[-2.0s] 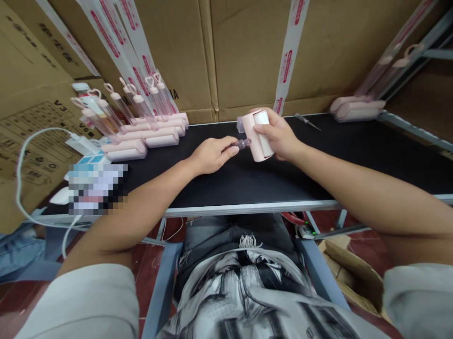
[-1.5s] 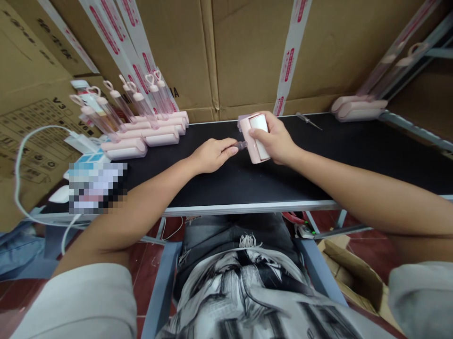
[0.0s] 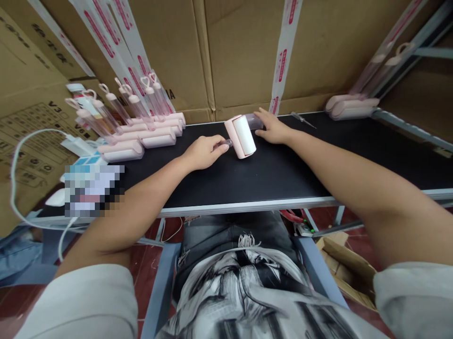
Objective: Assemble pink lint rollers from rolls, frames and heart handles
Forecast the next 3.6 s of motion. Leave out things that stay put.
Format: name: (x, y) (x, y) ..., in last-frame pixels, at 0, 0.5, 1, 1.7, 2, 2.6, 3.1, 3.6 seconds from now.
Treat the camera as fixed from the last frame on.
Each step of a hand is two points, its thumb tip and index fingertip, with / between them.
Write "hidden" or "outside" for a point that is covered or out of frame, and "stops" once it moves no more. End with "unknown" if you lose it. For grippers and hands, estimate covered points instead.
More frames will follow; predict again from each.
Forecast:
pink lint roller: (239, 137) (238, 136) (234, 128) (233, 130) (233, 130) (235, 131) (238, 139) (234, 129)
translucent roller cover: (254, 121) (253, 118) (253, 112) (243, 121) (243, 121) (242, 126) (244, 135) (239, 124)
left hand: (228, 147)/(224, 150) (227, 145)/(223, 148) (225, 138)/(219, 147) (225, 139)/(219, 148) (225, 140)/(219, 148) (227, 141)/(219, 150) (229, 146)/(223, 154) (230, 148)/(227, 147)
right hand: (253, 133)/(252, 113) (251, 127)/(252, 113) (253, 124)/(249, 113) (247, 130)/(244, 116) (245, 132)/(242, 115) (242, 138)/(236, 118) (249, 129)/(239, 108) (234, 156)/(223, 126)

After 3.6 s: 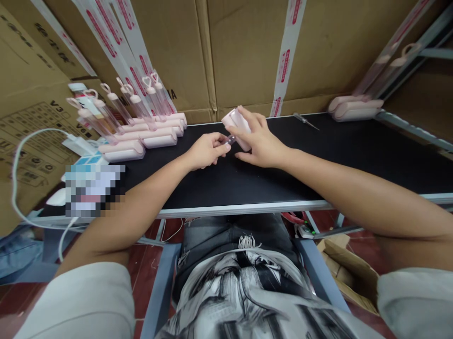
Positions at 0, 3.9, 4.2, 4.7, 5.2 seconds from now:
pink lint roller: (235, 130) (370, 115) stops
translucent roller cover: (240, 125) (371, 122) stops
translucent roller cover: (123, 154) hidden (214, 161) (244, 134) (249, 134)
white adhesive roll: hidden hidden (215, 159) (242, 130) (246, 130)
pink roller frame: (122, 147) hidden (212, 151) (239, 127) (244, 130)
clear handle with heart loop: (96, 124) hidden (194, 118) (213, 103) (219, 110)
right hand: (235, 156)/(224, 127) (286, 101)/(302, 70) (243, 144)/(236, 125) (235, 137)/(232, 123) (241, 135)/(238, 135)

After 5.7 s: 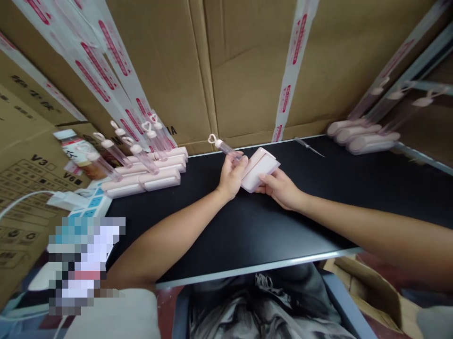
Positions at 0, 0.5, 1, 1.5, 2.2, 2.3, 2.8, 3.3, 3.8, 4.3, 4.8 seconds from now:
translucent roller cover: (263, 173) (263, 174) (262, 171) (267, 158) (235, 153) (235, 152) (239, 150) stops
white adhesive roll: (261, 172) (262, 171) (261, 169) (233, 145) (263, 179) (257, 175) (245, 167) (248, 181) (244, 186) (246, 196) (249, 199)
pink roller frame: (253, 163) (254, 164) (253, 163) (224, 142) (267, 186) (262, 181) (250, 171) (258, 184) (254, 189) (255, 204) (257, 209)
clear handle with heart loop: (229, 151) (228, 153) (227, 151) (196, 140) (264, 204) (266, 205) (268, 189) (287, 196) (281, 199) (280, 225) (278, 238)
left hand: (248, 155)/(242, 156) (249, 158)/(251, 161) (250, 158)/(251, 160) (222, 137)/(220, 143) (257, 191)/(263, 185) (253, 187)/(261, 182) (242, 180)/(250, 166) (255, 176)/(249, 163) (256, 172)/(249, 169) (270, 186)/(256, 177) (277, 199)/(261, 182)
right hand: (256, 174)/(254, 168) (258, 173)/(251, 171) (256, 170)/(248, 163) (259, 158)/(261, 156) (241, 158)/(235, 144) (243, 158)/(236, 142) (255, 153)/(258, 147) (269, 193)/(264, 193) (267, 196)/(260, 196) (265, 185)/(258, 180) (268, 193)/(268, 187)

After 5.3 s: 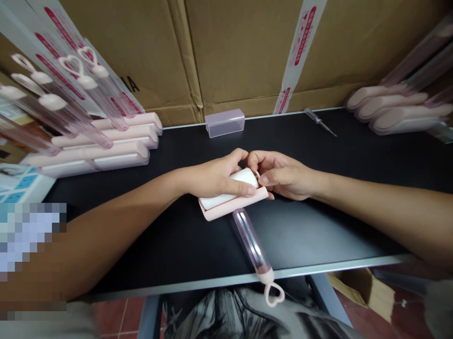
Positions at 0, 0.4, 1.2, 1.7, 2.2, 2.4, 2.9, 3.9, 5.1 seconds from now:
white adhesive roll: (229, 188) (220, 162) (235, 143) (237, 147) (239, 149) (238, 145) (234, 143) (187, 118) (180, 117)
pink roller frame: (236, 203) (243, 190) (237, 181) (233, 188) stops
clear handle with heart loop: (253, 248) (268, 223) (267, 201) (266, 206) stops
round pink end cap: hidden hidden hidden hidden (213, 142) (211, 141) (209, 150) (206, 162) (206, 161)
round pink end cap: hidden hidden hidden hidden hidden (265, 150) (264, 156) (251, 146) (223, 143)
left hand: (261, 192)/(250, 170) (238, 142)/(228, 142) (228, 131)/(212, 132) (231, 137)/(214, 135) (236, 149)/(212, 138) (235, 147)/(207, 136) (232, 152)/(209, 145) (193, 115)/(176, 97) (203, 146)/(202, 147)
right hand: (256, 187)/(259, 174) (256, 170)/(259, 162) (253, 163)/(248, 146) (256, 156)/(248, 147) (255, 153)/(253, 148) (257, 148)/(256, 139) (253, 155)/(253, 144) (254, 153)/(241, 133) (236, 141)/(223, 139)

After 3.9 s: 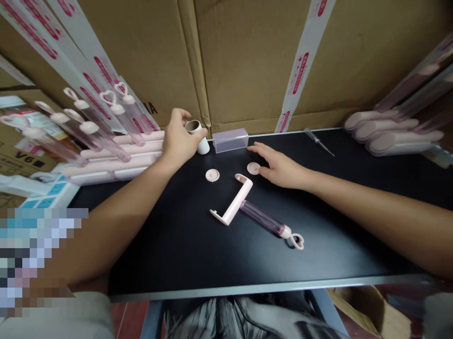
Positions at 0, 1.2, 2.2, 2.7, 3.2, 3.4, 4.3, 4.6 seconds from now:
pink roller frame: (237, 202) (237, 202) (239, 197) (210, 153) (220, 198) (220, 196) (234, 197) (236, 197)
clear handle with heart loop: (266, 221) (266, 221) (267, 221) (228, 170) (239, 188) (240, 187) hidden hidden
round pink end cap: (212, 175) (213, 175) (219, 166) stops
round pink end cap: (253, 169) (230, 161) stops
left hand: (202, 132)/(189, 118) (211, 162)/(209, 162) (239, 216)/(225, 210) (209, 175)/(197, 183) (232, 197)/(235, 193) (229, 199)/(234, 191) (248, 208)/(230, 212) (248, 206)/(229, 212)
right hand: (258, 169)/(245, 149) (241, 157)/(228, 154) unknown

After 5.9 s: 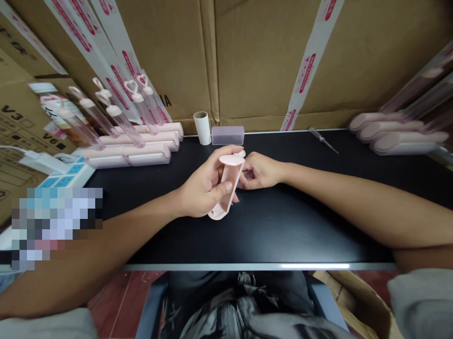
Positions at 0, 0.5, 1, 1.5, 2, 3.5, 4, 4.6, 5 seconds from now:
translucent roller cover: (228, 135) (228, 135) (228, 135) (228, 135) (228, 135) (238, 131) (229, 133) stops
pink roller frame: (226, 186) (229, 187) (209, 154) (239, 139) (246, 135) (232, 145) stops
clear handle with heart loop: (245, 175) (247, 174) (248, 151) (269, 122) (261, 124) (264, 121) (240, 152) (230, 172) (234, 174)
left hand: (243, 185)/(238, 151) (249, 182)/(240, 154) (225, 153)/(215, 134) (229, 141)/(228, 141) (236, 142)/(233, 142) (231, 134)/(234, 125) (234, 155)/(231, 126) (226, 180)/(219, 173) (236, 176)/(227, 173)
right hand: (240, 187)/(249, 182) (239, 186)/(248, 181) (238, 165)/(248, 164) (251, 135)/(256, 139) (248, 135)/(255, 142) (248, 132)/(253, 138) (238, 158)/(244, 159) (233, 179)/(233, 175) (234, 179)/(234, 176)

